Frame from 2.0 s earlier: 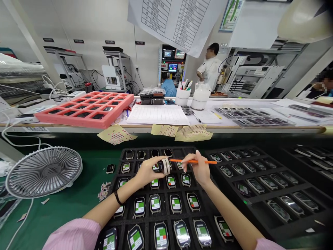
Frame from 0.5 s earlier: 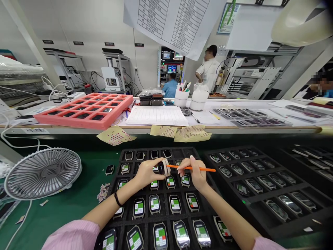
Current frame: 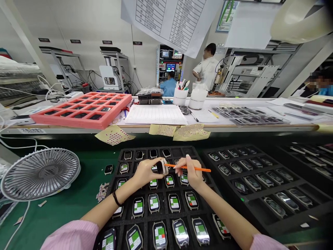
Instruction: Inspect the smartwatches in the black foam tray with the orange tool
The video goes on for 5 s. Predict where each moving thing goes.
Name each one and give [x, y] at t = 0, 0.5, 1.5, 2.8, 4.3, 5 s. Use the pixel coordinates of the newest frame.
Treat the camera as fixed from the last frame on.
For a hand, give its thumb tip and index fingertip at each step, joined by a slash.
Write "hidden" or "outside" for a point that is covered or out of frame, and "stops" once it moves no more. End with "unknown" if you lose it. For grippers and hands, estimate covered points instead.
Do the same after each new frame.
orange stick tool: [188, 167] [176, 163] [180, 161] [194, 150] [143, 165] hidden
silver smartwatch body: [161, 167] [159, 166] [162, 163] [177, 152] stops
silver smartwatch body: [165, 167] [163, 164] [167, 163] [188, 151] stops
silver smartwatch body: [124, 167] [124, 167] [124, 167] [124, 167] [124, 170] [148, 160]
silver smartwatch body: hidden hidden hidden hidden [137, 170] [159, 159]
left hand: [163, 174]/[165, 159] [161, 170]/[164, 160] [165, 168]/[164, 155] [172, 153]/[171, 149] [128, 177]/[130, 166] [150, 158]/[152, 152]
right hand: [188, 157]/[175, 171] [164, 166]/[174, 166] [169, 161]/[180, 165] [188, 147]/[192, 152] [137, 164]/[136, 166] [159, 157]/[158, 153]

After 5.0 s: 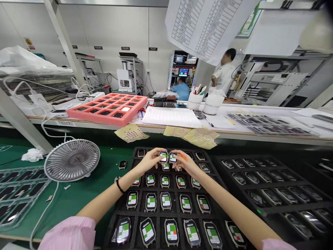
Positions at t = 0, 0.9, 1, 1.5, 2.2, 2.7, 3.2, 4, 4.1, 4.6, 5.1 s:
silver smartwatch body: [163, 157] [172, 162] [172, 162] [172, 162] [171, 161] [171, 161] [172, 161] [171, 165] [172, 164] [171, 164] [172, 161]
silver smartwatch body: [173, 158] [182, 162] [182, 162] [182, 163] [182, 163] [181, 162] [181, 163] [183, 166] [182, 165] [184, 165] [181, 162]
left hand: [165, 156]/[167, 151] [175, 161]/[174, 157] [174, 160]/[174, 157] [171, 157]/[174, 157] [175, 165]/[173, 156] [172, 160]/[173, 156] [174, 164]/[173, 155] [172, 159]/[173, 160] [173, 160]/[174, 158] [171, 159]/[173, 160] [174, 165]/[173, 156]
right hand: [174, 156]/[172, 153] [184, 162]/[180, 156] [183, 162]/[180, 156] [183, 162]/[181, 158] [184, 162]/[181, 157] [182, 165]/[180, 158] [181, 165]/[180, 158] [183, 162]/[181, 160] [183, 163]/[181, 160] [185, 160]/[182, 160] [181, 165]/[181, 157]

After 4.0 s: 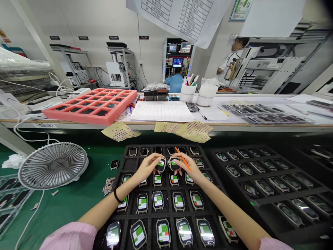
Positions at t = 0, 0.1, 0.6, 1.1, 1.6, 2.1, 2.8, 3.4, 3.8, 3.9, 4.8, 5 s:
orange stick tool: [183, 158] [183, 158] [183, 158] [183, 158] [183, 158] [183, 158] [185, 158] [184, 158] [186, 158] [185, 157] [177, 163] [181, 169]
left hand: [162, 158]/[164, 158] [163, 159]/[165, 157] [161, 158]/[164, 158] [165, 164]/[164, 154] [163, 160]/[163, 161] [166, 168]/[165, 157] [162, 158]/[163, 157] [161, 158]/[163, 153] [162, 158]/[162, 158] [161, 157]/[162, 158] [167, 173]/[171, 161] [169, 176]/[172, 162]
right hand: [174, 160]/[173, 158] [174, 161]/[172, 157] [176, 158]/[173, 158] [172, 164]/[172, 155] [174, 159]/[174, 159] [172, 165]/[172, 156] [176, 157]/[174, 156] [175, 159]/[174, 154] [177, 156]/[175, 157] [177, 156]/[175, 158] [168, 169]/[164, 157] [171, 172]/[165, 163]

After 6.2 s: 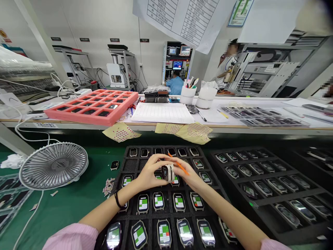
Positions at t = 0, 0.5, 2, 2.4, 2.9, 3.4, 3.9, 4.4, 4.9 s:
orange stick tool: [179, 165] [200, 172] [198, 176] [185, 165] [188, 166] [184, 162] [185, 163] [184, 163] [157, 158]
silver smartwatch body: [165, 173] [164, 169] [164, 171] [164, 170] [166, 167] [159, 157] [155, 161] [156, 162] [131, 162]
silver smartwatch body: [171, 172] [169, 168] [170, 170] [170, 169] [170, 168] [172, 165] [172, 165] [172, 165] [148, 163]
left hand: [169, 178]/[173, 164] [168, 177]/[169, 160] [167, 178]/[171, 163] [169, 175]/[171, 163] [174, 178]/[171, 161] [163, 164]/[158, 152] [156, 152]/[158, 156] [153, 151]/[159, 154] [132, 157]/[135, 156]
right hand: [174, 167]/[168, 159] [202, 164]/[184, 175] [197, 165]/[180, 179] [173, 168]/[180, 170] [172, 169]/[182, 168] [175, 164]/[183, 166] [175, 164]/[183, 166] [174, 163]/[182, 166] [148, 159]/[155, 161]

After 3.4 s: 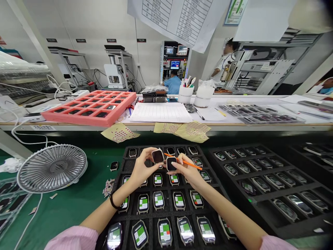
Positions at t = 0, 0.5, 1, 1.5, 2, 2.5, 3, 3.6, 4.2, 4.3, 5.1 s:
orange stick tool: [183, 161] [184, 162] [183, 162] [156, 158] [171, 154] [176, 156] [179, 156] [181, 155] stops
silver smartwatch body: [158, 157] [154, 161] [155, 162] [131, 162] [130, 164] stops
silver smartwatch body: [171, 164] [171, 164] [171, 164] [147, 163] [141, 165] [141, 165] hidden hidden hidden hidden hidden
silver smartwatch body: [158, 165] [158, 165] [158, 165] [158, 165] [158, 165] [159, 165] [160, 164] [162, 164] [161, 158] stops
left hand: [162, 163]/[157, 151] [155, 152]/[157, 155] [152, 151]/[158, 153] [132, 158]/[134, 156] [140, 159]/[142, 160] [161, 159]/[160, 163] [160, 159]/[164, 162] [163, 158]/[163, 160] [164, 159]/[163, 152] [163, 157]/[163, 154] [162, 156]/[164, 153]
right hand: [174, 163]/[182, 165] [173, 163]/[182, 165] [173, 162]/[181, 165] [147, 159]/[154, 161] [164, 151]/[164, 157] [170, 155]/[167, 157] [172, 154]/[168, 156] [175, 153]/[171, 155] [172, 162]/[171, 153] [172, 162]/[171, 154] [173, 158]/[171, 155]

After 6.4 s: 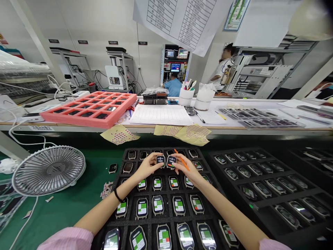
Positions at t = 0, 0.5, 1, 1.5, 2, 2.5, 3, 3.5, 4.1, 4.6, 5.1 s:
silver smartwatch body: [172, 162] [171, 162] [173, 163] [173, 163] [176, 165] [174, 163] [171, 164] [171, 163] [173, 163] [174, 162] [179, 163]

